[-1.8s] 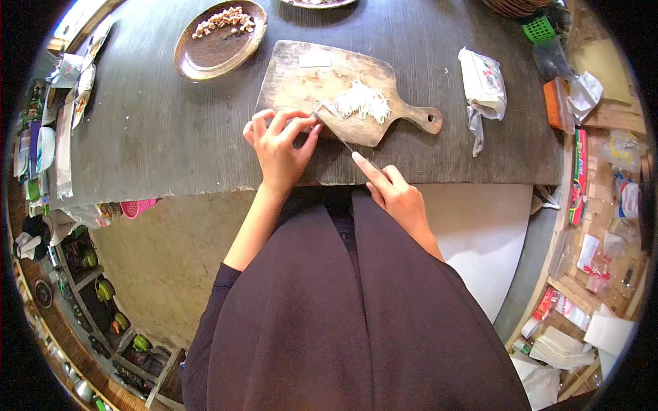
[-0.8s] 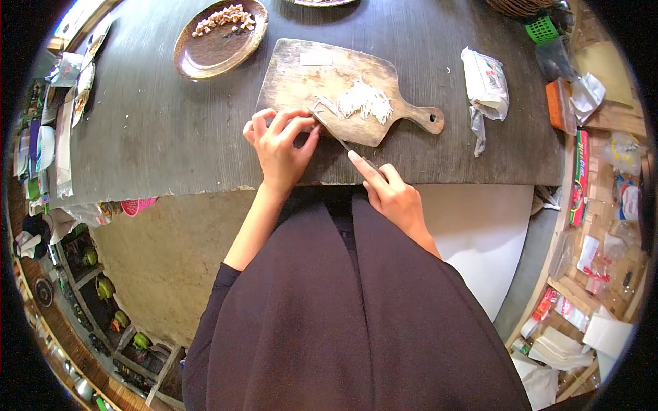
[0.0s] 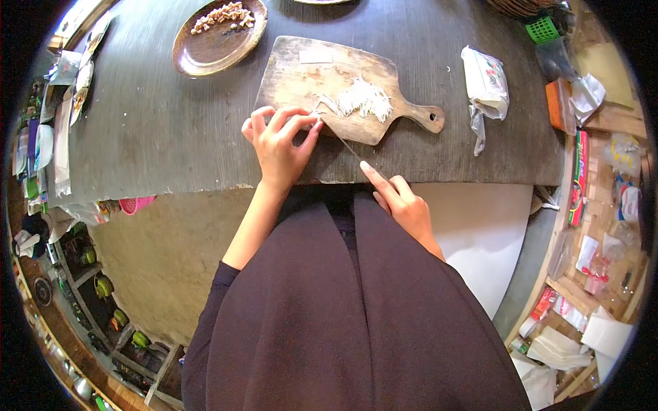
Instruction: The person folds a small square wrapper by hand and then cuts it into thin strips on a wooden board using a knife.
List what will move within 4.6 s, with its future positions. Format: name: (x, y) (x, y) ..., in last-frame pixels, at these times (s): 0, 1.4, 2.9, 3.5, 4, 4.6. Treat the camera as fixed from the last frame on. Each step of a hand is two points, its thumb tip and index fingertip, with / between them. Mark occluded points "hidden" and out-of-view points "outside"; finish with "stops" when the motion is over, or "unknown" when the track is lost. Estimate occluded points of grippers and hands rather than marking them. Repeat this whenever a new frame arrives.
kitchen knife: (360, 160) (361, 146) (353, 152) (345, 149) (358, 147) (345, 149)
right hand: (373, 194)/(362, 164) (376, 182)/(365, 151) (368, 185)/(358, 155) (362, 185)/(348, 154) (372, 185)/(361, 154) (361, 180)/(346, 154)

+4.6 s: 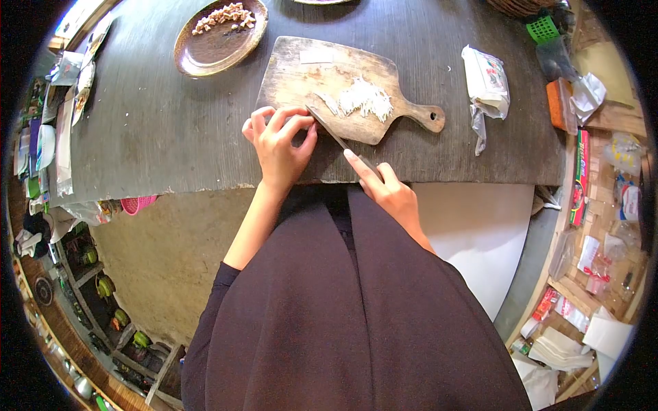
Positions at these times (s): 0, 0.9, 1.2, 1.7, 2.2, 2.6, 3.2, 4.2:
right hand: (362, 180)/(347, 153) (362, 185)/(351, 155) (363, 184)/(351, 155) (366, 187)/(356, 157) (358, 179)/(345, 150) (370, 185)/(360, 154) (359, 184)/(348, 153) (362, 185)/(350, 155)

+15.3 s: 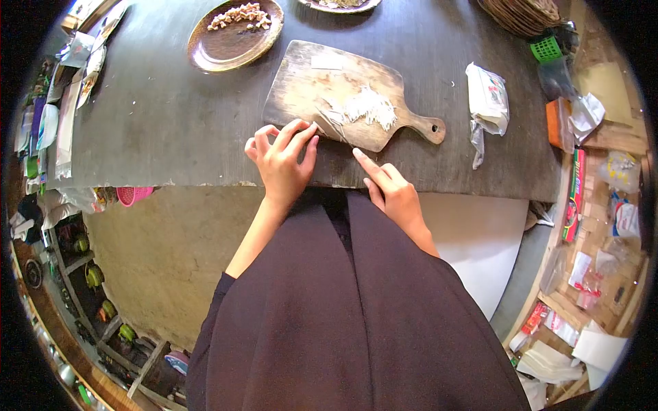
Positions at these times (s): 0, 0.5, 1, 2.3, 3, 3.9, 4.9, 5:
kitchen knife: (353, 148) (351, 158) (352, 156) (378, 134) (408, 133) (415, 106) stops
small square pale wrapper: (327, 61) (327, 61) (327, 61) (327, 61) (327, 61) (322, 67) (346, 72) (366, 91)
right hand: (364, 183)/(356, 151) (365, 190)/(354, 159) (367, 189)/(356, 157) (391, 169)/(387, 135) (413, 173)/(415, 140) (422, 135)/(429, 103) (410, 141)/(413, 123) (402, 136)/(403, 127)

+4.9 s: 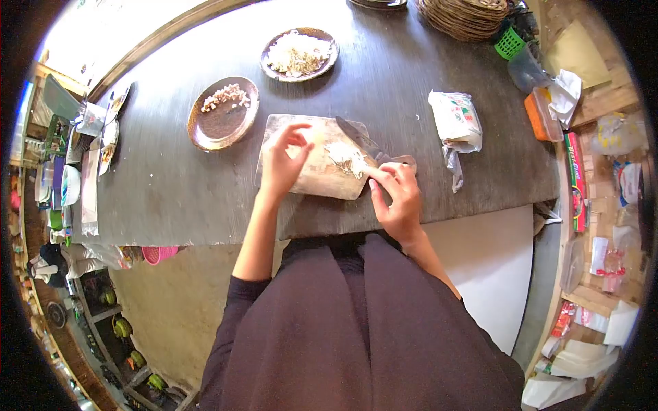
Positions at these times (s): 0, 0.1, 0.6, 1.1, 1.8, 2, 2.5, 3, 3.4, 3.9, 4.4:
small square pale wrapper: (311, 137) (328, 150) (327, 191) (317, 197) (275, 193) (273, 192) (295, 185) (305, 186) (309, 190) (295, 201) (298, 204)
left hand: (310, 146)/(309, 127) (324, 159)/(320, 143) (310, 193)/(313, 187) (310, 204)/(310, 198) (271, 195)/(266, 186) (271, 195)/(263, 185) (290, 188)/(284, 176) (301, 186)/(296, 174) (308, 190)/(303, 182) (288, 195)/(284, 192) (300, 212)/(300, 206)
right hand: (373, 185)/(370, 169) (362, 183)/(360, 175) (329, 190)/(325, 188) (315, 191)/(313, 196) (279, 196)/(277, 191) (276, 195)/(275, 190) (299, 186)/(297, 180) (310, 186)/(306, 180) (310, 197)/(312, 186) (296, 206)/(300, 199) (307, 208)/(308, 205)

